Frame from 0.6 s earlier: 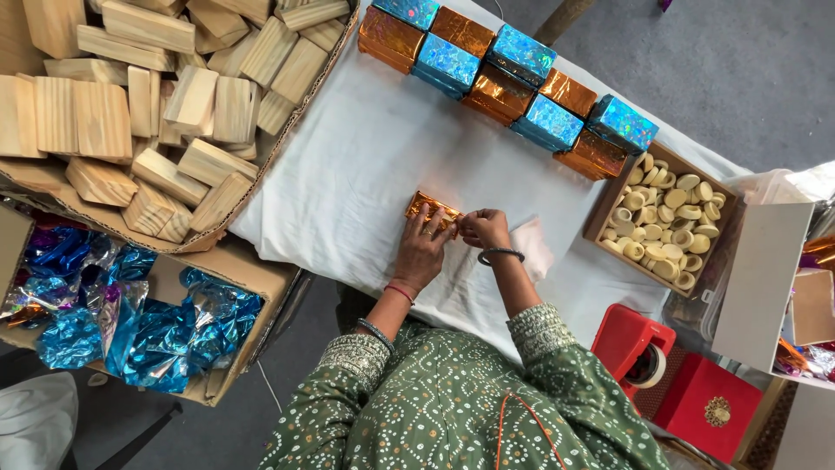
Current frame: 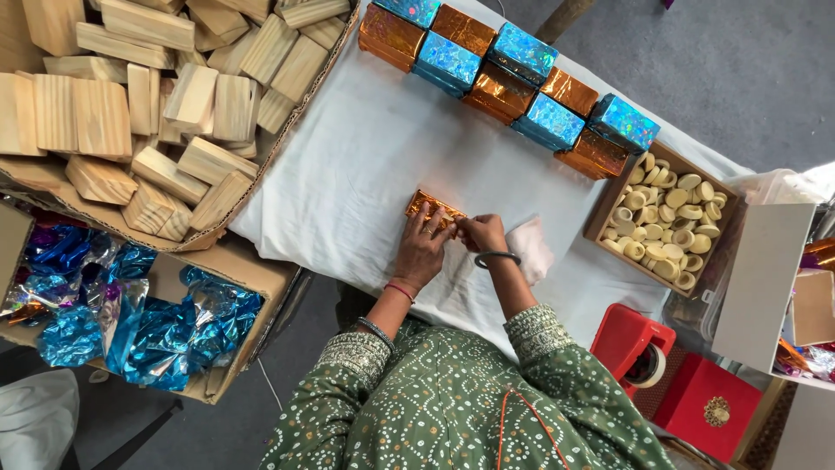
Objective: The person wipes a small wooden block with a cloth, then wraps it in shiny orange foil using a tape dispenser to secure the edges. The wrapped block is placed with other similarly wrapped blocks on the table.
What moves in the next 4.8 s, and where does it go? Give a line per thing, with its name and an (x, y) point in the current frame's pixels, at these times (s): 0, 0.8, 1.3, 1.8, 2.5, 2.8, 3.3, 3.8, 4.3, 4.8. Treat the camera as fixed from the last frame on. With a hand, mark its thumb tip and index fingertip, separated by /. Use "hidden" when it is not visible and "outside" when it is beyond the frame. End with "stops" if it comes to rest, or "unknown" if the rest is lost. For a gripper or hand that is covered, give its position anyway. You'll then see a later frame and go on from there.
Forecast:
orange foil-wrapped block: (436, 213) (433, 215) (434, 214) (435, 211) (437, 217) (437, 214) (444, 217) (455, 212) (452, 227) (451, 231)
left hand: (442, 238)/(455, 224) (439, 240)/(453, 225) (439, 239)/(451, 227) (439, 241)/(451, 227) (442, 245)/(448, 228) (443, 244)/(449, 223) (423, 210)/(421, 196) (430, 198)/(427, 199) (424, 221)/(418, 217) (431, 228)/(426, 200)
right hand: (458, 218)/(461, 230) (465, 229)/(454, 213) (465, 221)/(462, 206) (454, 205)/(457, 202) (461, 237)/(467, 222) (455, 227)/(466, 220) (475, 223)/(478, 224) (475, 231)/(482, 219) (478, 249)/(490, 234) (466, 252)/(475, 222)

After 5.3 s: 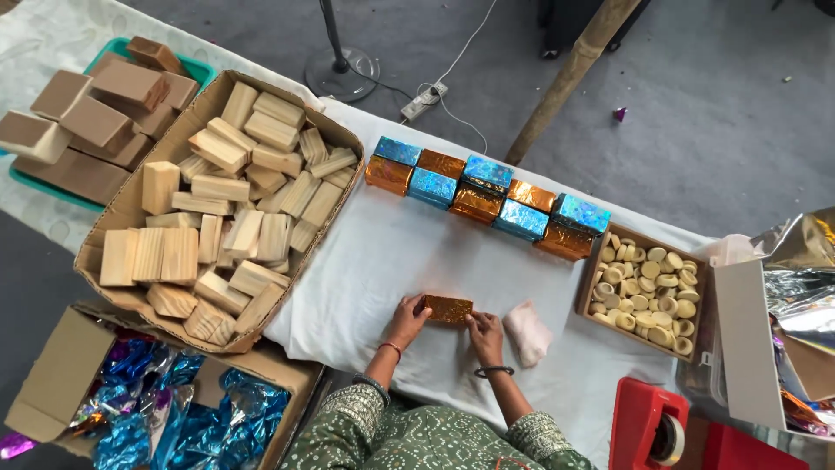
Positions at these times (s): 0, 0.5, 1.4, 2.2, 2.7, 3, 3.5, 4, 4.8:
orange foil-wrapped block: (446, 309) (439, 311) (469, 267) (514, 190) (512, 191) (518, 193) (526, 191) stops
left hand: (431, 308)/(424, 291) (426, 304)/(423, 288) (415, 289)/(414, 282) (388, 300)/(395, 312) (391, 299)/(397, 312) (428, 253)/(425, 249) (477, 202)/(490, 164) (476, 194)/(492, 172) (510, 210)/(524, 185)
right hand: (467, 315)/(472, 311) (454, 318)/(464, 313) (471, 288)/(481, 260) (519, 204)/(524, 180) (514, 208)/(516, 190) (520, 213)/(529, 182) (561, 239)/(577, 202) (558, 227)/(567, 195) (558, 231)/(566, 200)

